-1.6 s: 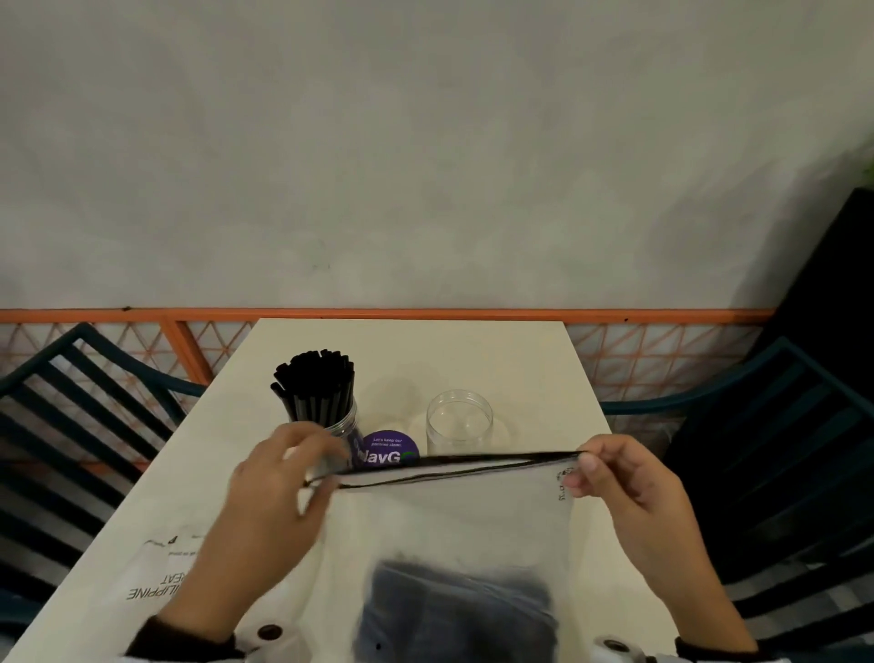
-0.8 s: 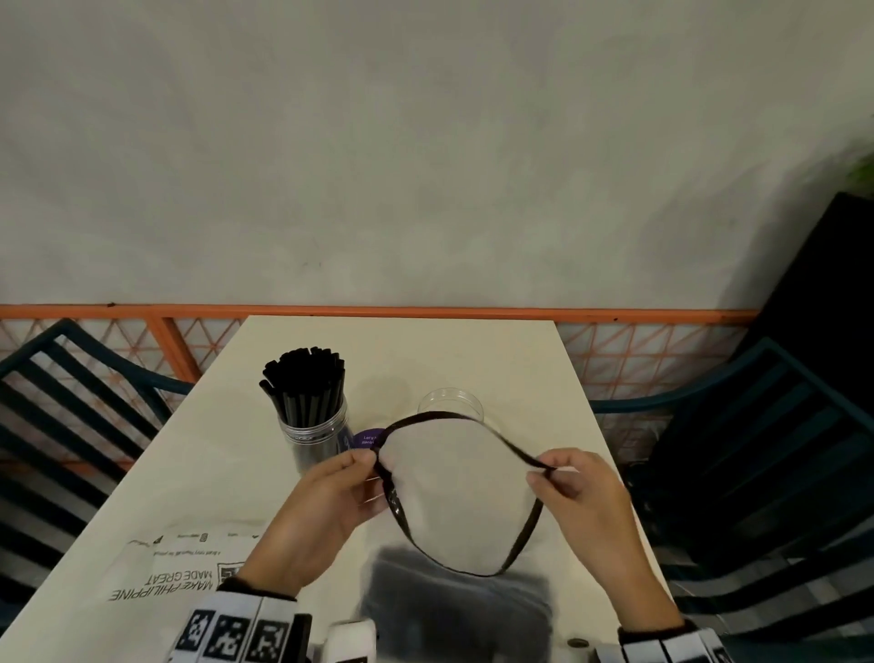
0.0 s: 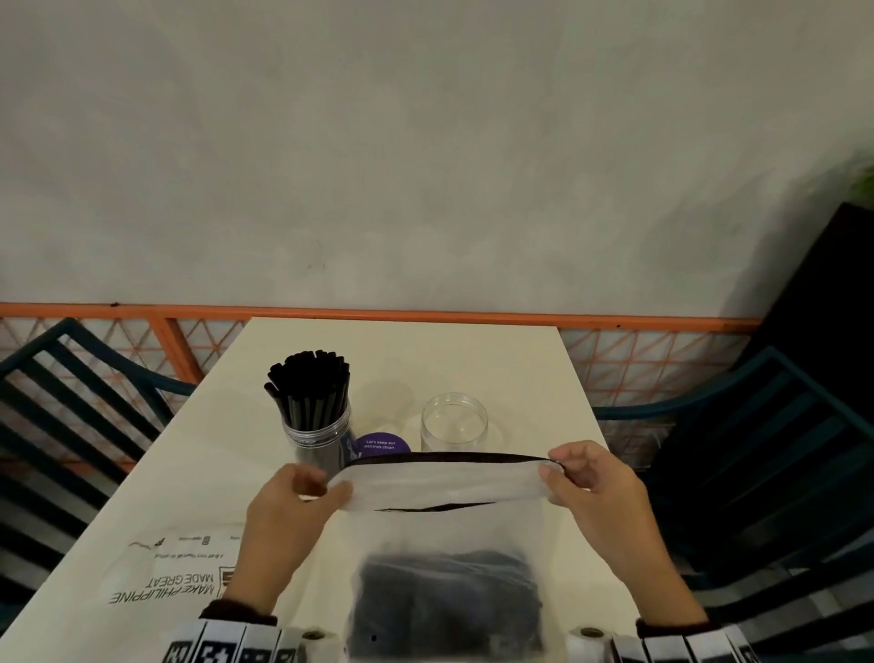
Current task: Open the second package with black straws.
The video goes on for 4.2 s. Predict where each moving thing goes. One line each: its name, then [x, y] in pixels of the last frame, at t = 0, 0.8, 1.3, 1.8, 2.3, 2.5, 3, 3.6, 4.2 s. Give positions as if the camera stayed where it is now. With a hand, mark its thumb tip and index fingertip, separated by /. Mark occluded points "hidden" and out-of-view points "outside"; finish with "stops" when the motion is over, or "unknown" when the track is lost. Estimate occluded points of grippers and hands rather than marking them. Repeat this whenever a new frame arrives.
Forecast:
frosted plastic zip bag: [445, 547] [440, 530] [437, 524] [432, 520] [443, 540] [435, 524] [433, 509] [435, 531] [451, 541]
bundle of thin black straws: [445, 606] [429, 579] [423, 566] [431, 573] [434, 582] [424, 553] [430, 547] [418, 573] [451, 578]
left hand: [347, 483]/[331, 481] [335, 450]/[317, 448] [329, 476]/[336, 457] [351, 479]/[356, 497] [348, 471]/[361, 490] [368, 498]/[372, 493] [369, 482]/[371, 509] [323, 496]/[334, 484] [360, 507]/[350, 524]
right hand: [543, 465]/[548, 456] [554, 482]/[547, 469] [569, 490]/[571, 463] [523, 480]/[515, 470] [551, 477]/[530, 468] [532, 496]/[547, 465] [508, 489]/[502, 493] [550, 509]/[564, 511] [554, 496]/[549, 493]

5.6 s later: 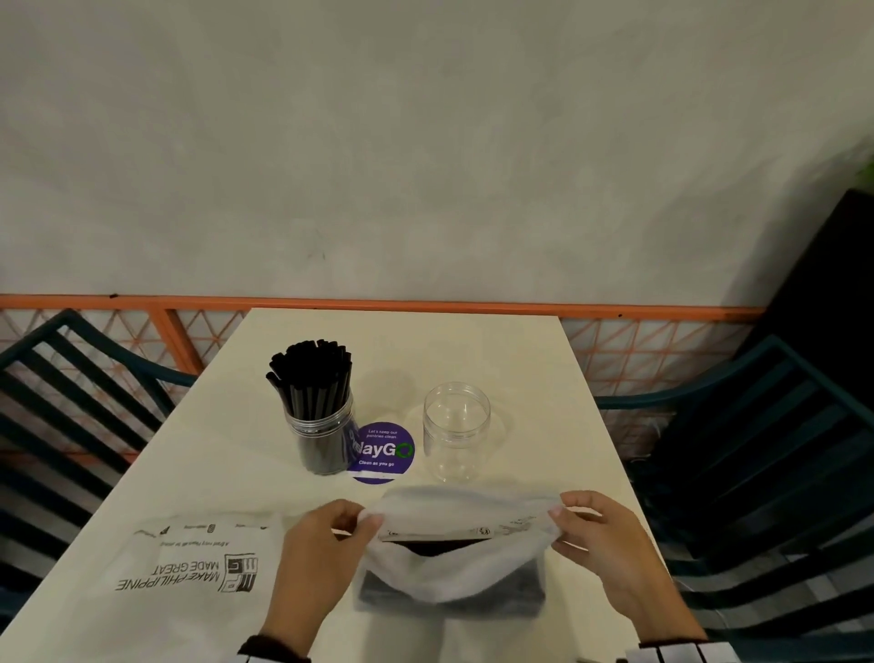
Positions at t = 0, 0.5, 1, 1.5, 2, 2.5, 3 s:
frosted plastic zip bag: [456, 550] [467, 547] [456, 560] [446, 553] [456, 555] [451, 572] [464, 570]
bundle of thin black straws: [453, 581] [460, 561] [456, 588] [446, 547] [459, 557] [454, 566] [462, 556]
left hand: [379, 514]/[373, 525] [364, 528]/[367, 527] [394, 551]/[370, 537] [364, 526]/[378, 527] [406, 550]/[402, 542] [386, 530]/[366, 519] [379, 536]/[398, 516]
right hand: [551, 513]/[552, 506] [543, 519]/[531, 513] [556, 531]/[550, 529] [534, 546]/[552, 538] [548, 560]/[557, 545] [508, 552]/[513, 563] [541, 554]/[551, 538]

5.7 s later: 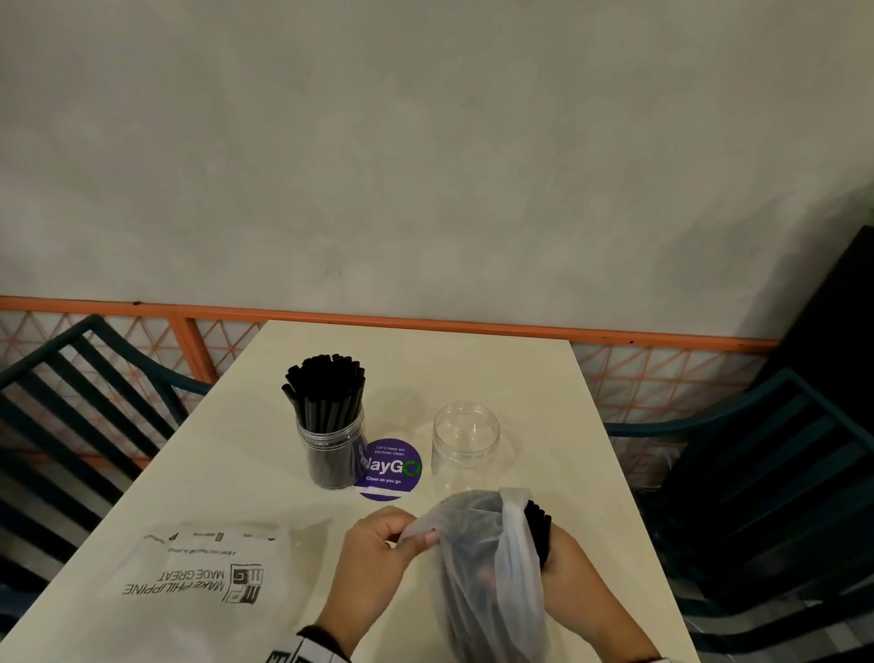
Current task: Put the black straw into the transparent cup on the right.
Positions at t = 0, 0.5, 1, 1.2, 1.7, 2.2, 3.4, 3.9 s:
frosted plastic zip bag: [489, 574] [501, 573] [496, 569] [491, 570] [482, 566] [487, 570] [468, 595] [446, 600]
bundle of thin black straws: [512, 561] [530, 558] [548, 555] [534, 550] [520, 547] [529, 547] [498, 554] [479, 563]
left hand: [433, 536]/[426, 551] [458, 546]/[465, 500] [445, 530]/[444, 544] [461, 548]/[464, 518] [447, 540]/[462, 522] [455, 526]/[459, 539] [440, 515]/[457, 506] [409, 525]/[431, 515]

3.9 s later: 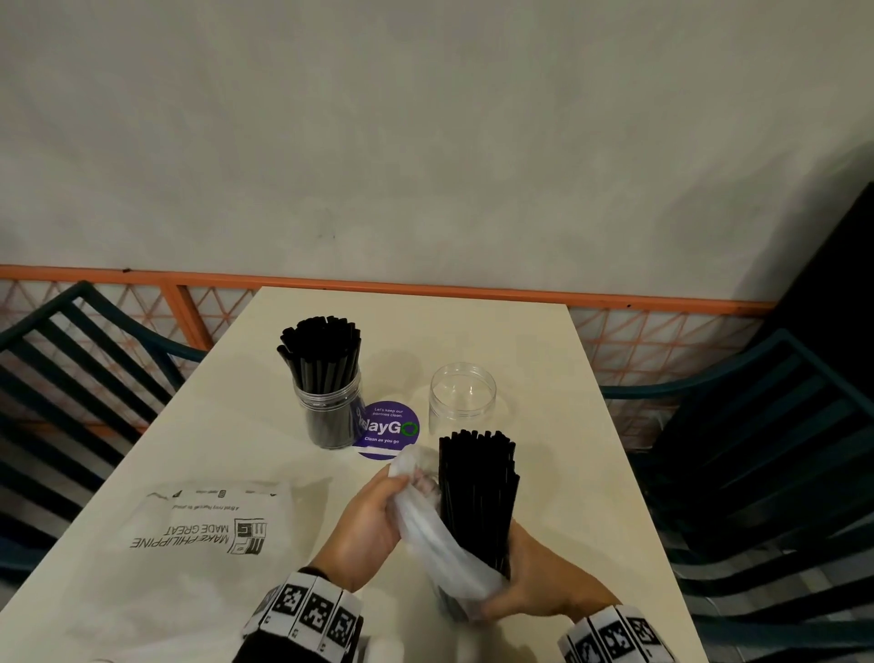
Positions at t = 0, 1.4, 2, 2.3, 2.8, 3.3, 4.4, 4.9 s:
frosted plastic zip bag: [444, 547] [451, 511] [469, 528] [455, 524] [439, 505] [460, 526] [605, 392] [568, 318]
bundle of thin black straws: [475, 513] [447, 451] [459, 468] [449, 463] [453, 445] [467, 464] [536, 389] [508, 363]
left hand: [407, 478]/[428, 468] [430, 479]/[407, 464] [471, 526]/[453, 504] [451, 529]/[444, 506] [449, 523]/[442, 504] [454, 460]/[429, 386] [470, 352]/[473, 321] [457, 367]/[450, 348]
right hand: [465, 614]/[464, 494] [481, 497]/[487, 482] [493, 498]/[499, 498] [483, 525]/[463, 508] [467, 493]/[478, 460] [469, 516]/[501, 466] [567, 427]/[576, 369] [547, 372]/[520, 325]

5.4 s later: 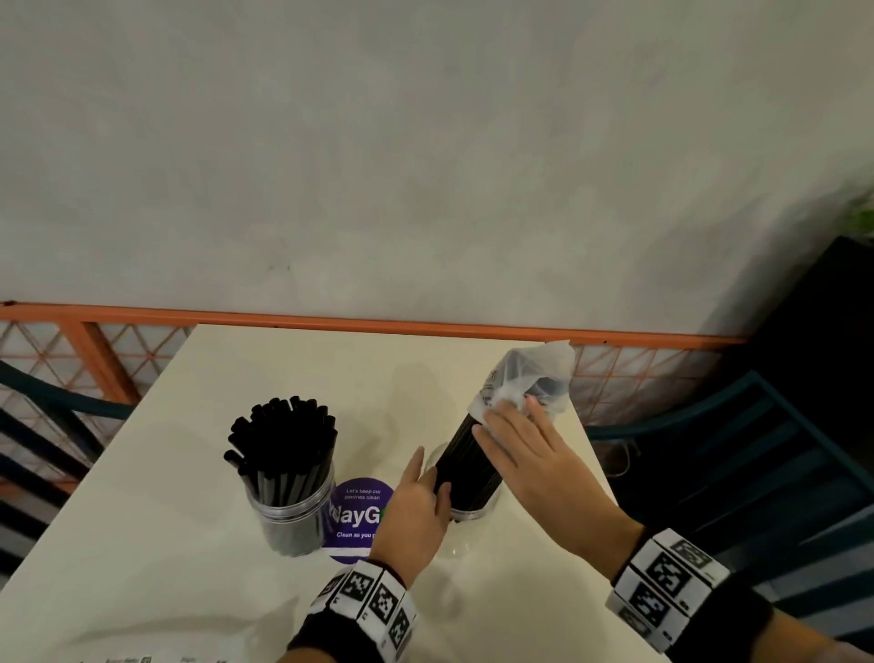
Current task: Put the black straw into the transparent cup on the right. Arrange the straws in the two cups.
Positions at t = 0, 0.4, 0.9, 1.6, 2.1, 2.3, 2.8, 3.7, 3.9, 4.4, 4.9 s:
frosted plastic zip bag: [523, 383] [486, 417] [485, 345] [352, 586] outside outside outside outside outside outside outside
bundle of thin black straws: [475, 458] [467, 492] [474, 473] stops
left hand: [447, 476]/[444, 452] [443, 455]/[458, 420] [443, 399]/[448, 377] [220, 611]/[203, 650] outside outside outside outside outside outside outside
right hand: [521, 476]/[488, 427] [510, 480]/[459, 457] [559, 399]/[569, 375] [459, 616]/[466, 631] outside outside outside outside outside outside outside

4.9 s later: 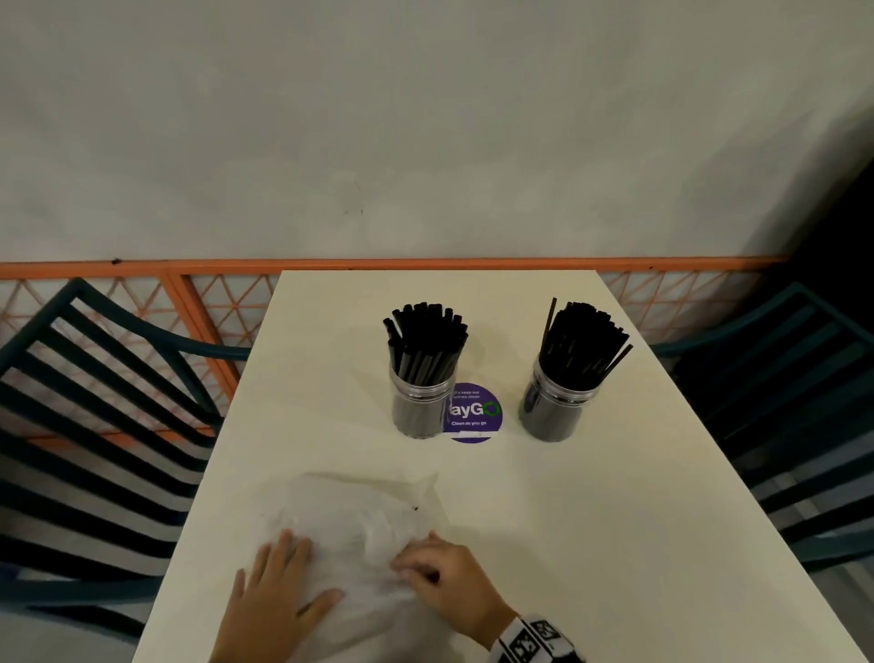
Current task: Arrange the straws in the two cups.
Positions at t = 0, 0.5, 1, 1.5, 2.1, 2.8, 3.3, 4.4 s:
frosted plastic zip bag: [358, 547] [338, 499] [338, 499] hidden hidden hidden hidden hidden
bundle of thin black straws: [575, 360] [575, 360] [574, 350] [562, 348] stops
left hand: [339, 580]/[307, 593] [530, 460]/[514, 418] [619, 353]/[541, 294] [609, 346]/[544, 300] [602, 350]/[558, 299] [598, 353]/[565, 317] [579, 391]/[512, 334] [457, 354]/[401, 287]
right hand: [396, 574]/[382, 567] [619, 441]/[620, 429] [581, 382]/[603, 307] [558, 365]/[573, 299] [551, 366]/[563, 304] [546, 357]/[550, 316] [573, 397]/[586, 347] [416, 368]/[436, 296]

